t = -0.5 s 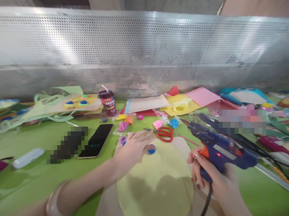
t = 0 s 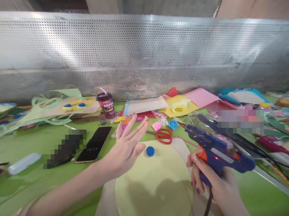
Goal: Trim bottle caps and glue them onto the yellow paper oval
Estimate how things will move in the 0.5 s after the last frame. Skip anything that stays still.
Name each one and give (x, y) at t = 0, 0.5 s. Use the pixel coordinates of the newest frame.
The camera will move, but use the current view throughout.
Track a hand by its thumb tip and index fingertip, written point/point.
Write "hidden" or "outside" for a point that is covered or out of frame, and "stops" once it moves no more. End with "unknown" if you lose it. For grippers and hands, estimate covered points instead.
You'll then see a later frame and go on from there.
blue hot glue gun: (219, 155) (215, 151)
left hand: (147, 150)/(153, 132) (120, 137)/(124, 130)
right hand: (194, 156)/(192, 163) (192, 155)/(185, 155)

